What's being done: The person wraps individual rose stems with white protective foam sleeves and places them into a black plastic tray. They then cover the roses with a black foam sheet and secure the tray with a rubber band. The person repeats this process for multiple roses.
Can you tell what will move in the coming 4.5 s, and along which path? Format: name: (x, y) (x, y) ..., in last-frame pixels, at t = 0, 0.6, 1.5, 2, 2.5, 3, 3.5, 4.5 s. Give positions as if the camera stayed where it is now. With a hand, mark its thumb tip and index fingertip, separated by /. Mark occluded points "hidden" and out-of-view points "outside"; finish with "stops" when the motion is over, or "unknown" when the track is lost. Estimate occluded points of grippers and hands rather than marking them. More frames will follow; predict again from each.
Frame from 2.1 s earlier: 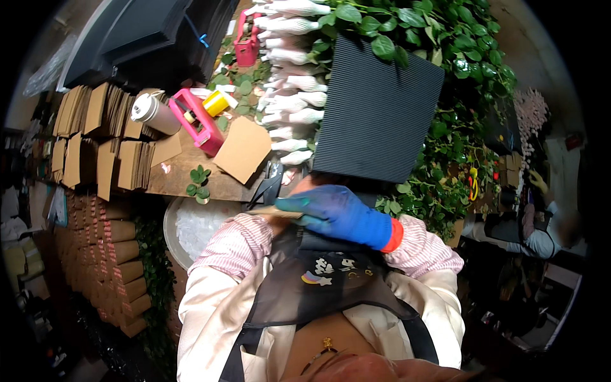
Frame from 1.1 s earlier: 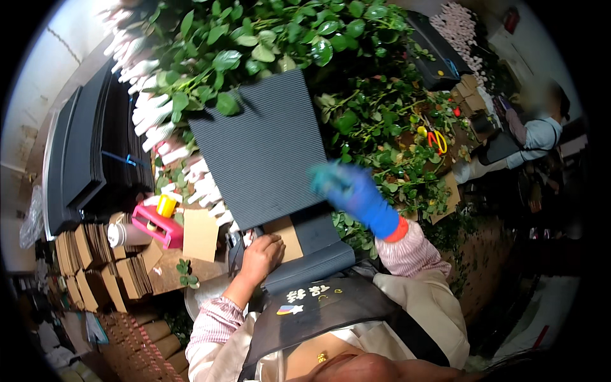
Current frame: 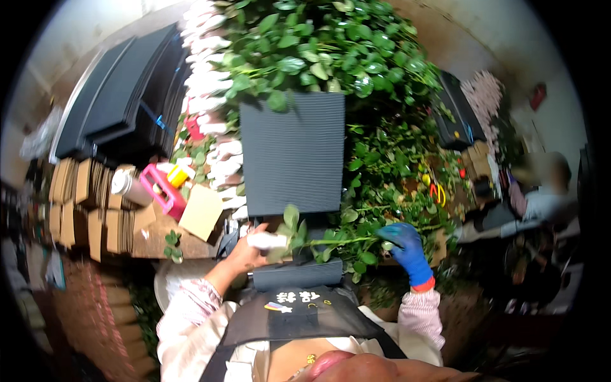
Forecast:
rose stem with sleeved bud: hidden (370, 159) (397, 161) (341, 244) (335, 247) hidden hidden hidden
rose stem with sleeved bud: hidden hidden hidden (370, 184) (369, 183) (318, 235) (327, 238) hidden
rose stem with sleeved bud: hidden hidden hidden hidden hidden hidden (359, 156) (371, 111)
left hand: (276, 261)/(272, 227) (278, 262)/(277, 251) (277, 263)/(277, 250) (278, 262)/(275, 228) (279, 258)/(281, 242) (277, 248)/(273, 226) (279, 251)/(278, 233) (277, 247)/(277, 234)
right hand: (391, 241)/(383, 232) (363, 176)/(362, 168) (425, 219)/(427, 209) (397, 248)/(389, 238) (376, 189)/(380, 174) (336, 234)/(324, 224) (356, 176)/(360, 172) (417, 126)/(420, 108)

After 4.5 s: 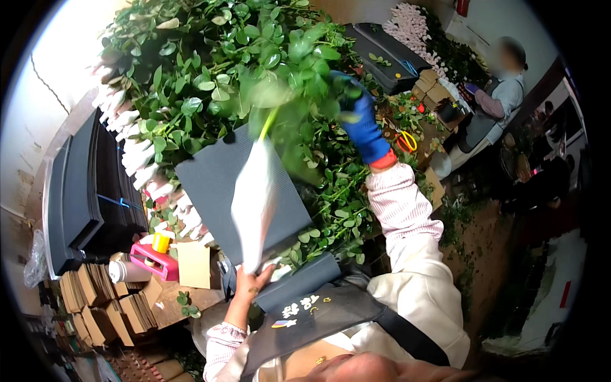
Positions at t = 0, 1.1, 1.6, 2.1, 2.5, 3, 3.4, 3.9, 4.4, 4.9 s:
rose stem with sleeved bud: (277, 107) (321, 229) hidden hidden hidden hidden hidden hidden hidden hidden
rose stem with sleeved bud: hidden hidden hidden (289, 51) (245, 164) (309, 198) (301, 235) hidden hidden hidden
left hand: (272, 267)/(266, 255) (266, 262)/(262, 257) (266, 260)/(259, 251) (265, 257)/(254, 253) (264, 261)/(258, 254) (268, 260)/(263, 250) (270, 264)/(263, 247) (259, 253)/(246, 240) (224, 261)/(228, 256) (241, 257)/(244, 258)
right hand: (333, 94)/(325, 76) (348, 205)/(344, 201) (277, 132)/(276, 122) (347, 88)/(344, 79) (340, 119)/(329, 103) (372, 160)/(361, 148) (334, 222)/(325, 212) (277, 235)/(280, 233) stops

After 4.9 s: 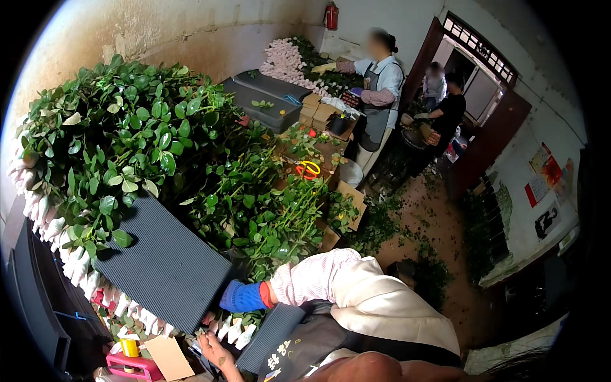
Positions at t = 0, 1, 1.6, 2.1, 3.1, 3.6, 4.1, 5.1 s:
white foam bud sleeves: (229, 330) (216, 347) (222, 348) (221, 343) (228, 351) (220, 350) hidden hidden
left hand: (208, 334)/(211, 334) (220, 343)/(216, 347) (237, 340)/(229, 340) (230, 340)/(233, 343) (239, 344)/(241, 347) (224, 345)/(228, 351) outside (241, 347)/(217, 331)
right hand: (229, 302)/(230, 302) (245, 321)/(238, 305) (248, 315)/(246, 304) (250, 314)/(248, 301) (255, 323)/(257, 320) (248, 329)/(248, 324) (246, 331)/(247, 326) (253, 326)/(255, 323)

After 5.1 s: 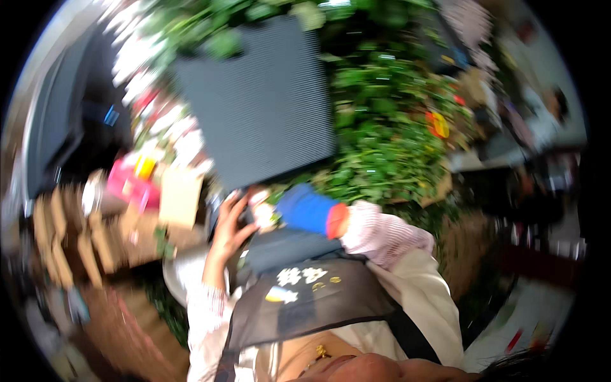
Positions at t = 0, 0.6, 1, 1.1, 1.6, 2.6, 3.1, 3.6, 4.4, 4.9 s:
black corrugated wrapping sheet: (263, 115) (263, 115) (263, 115) (263, 115) (263, 115) (263, 115) (263, 115) (263, 115) (276, 169) (281, 211)
left hand: (256, 228)/(246, 198) (274, 226)/(246, 191) (277, 229)/(250, 193) (277, 228)/(253, 193) (273, 216)/(257, 196) (268, 208)/(258, 201) (264, 198)/(251, 193) (261, 197)/(246, 184) (244, 197)/(238, 184) (236, 206)/(234, 196)
right hand: (283, 216)/(287, 213) (291, 215)/(293, 211) (283, 212)/(283, 201) (283, 214)/(284, 205) (274, 202)/(279, 194) (265, 197)/(272, 183) (275, 195)/(277, 191) (275, 194)/(279, 191) (331, 173)/(312, 170) (292, 197)/(286, 185)

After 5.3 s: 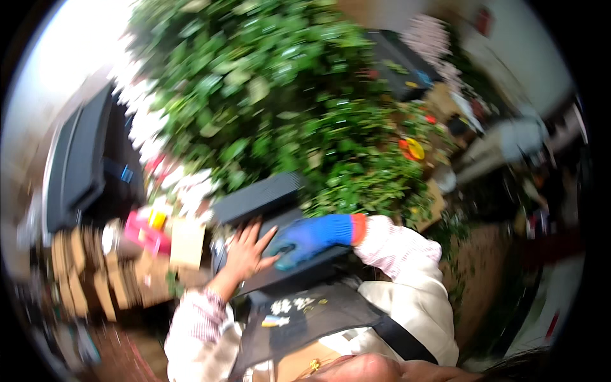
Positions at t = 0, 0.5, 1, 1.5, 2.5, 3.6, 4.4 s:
brown cardboard piece: (186, 243) (186, 243) (184, 242) (264, 242) (261, 238) (258, 238) (254, 227)
black corrugated wrapping sheet: (277, 229) (258, 221) (255, 209) (264, 212) (275, 200) stops
rose stem with sleeved bud: hidden hidden hidden hidden (302, 178) (278, 176) (307, 246)
left hand: (275, 259)/(272, 228) (278, 249)/(282, 226) (283, 248)/(281, 227) (274, 257)/(274, 240) (263, 257)/(263, 250) (265, 262)/(261, 251) (268, 267)/(268, 255)
right hand: (287, 270)/(277, 255) (243, 281)/(223, 270) (199, 254)/(190, 249) (270, 247)/(276, 244) (308, 184)/(308, 179) (353, 159)/(334, 147) (284, 134)/(283, 130)

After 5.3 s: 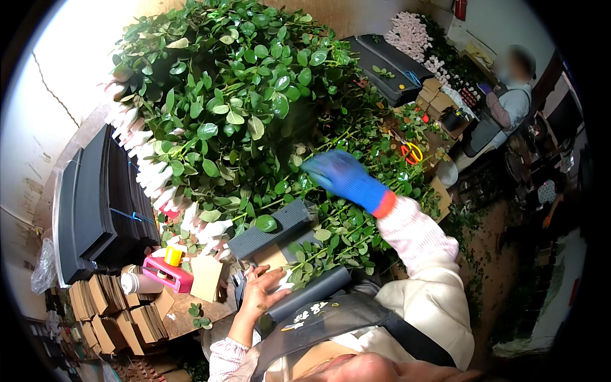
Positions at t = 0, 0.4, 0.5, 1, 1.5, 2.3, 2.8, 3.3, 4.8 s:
rose stem with sleeved bud: hidden (256, 173) (270, 188) (336, 244) (327, 245) hidden hidden hidden hidden
rose stem with sleeved bud: hidden hidden hidden hidden hidden (250, 181) (240, 195) (279, 175) (310, 233)
left hand: (289, 293)/(284, 274) (286, 284)/(283, 275) (287, 283)/(284, 275) (285, 283)/(261, 255) (288, 284)/(271, 258) (287, 283)/(276, 265) (284, 282)/(274, 264) (285, 276)/(276, 265) (278, 274)/(268, 254)
right hand: (316, 179)/(309, 171) (295, 155)/(286, 150) (317, 165)/(304, 158) (379, 219)/(368, 218) (380, 225)/(371, 222) (283, 169)/(279, 160) (263, 182)/(257, 176) (313, 164)/(306, 156) (358, 197)/(352, 188)

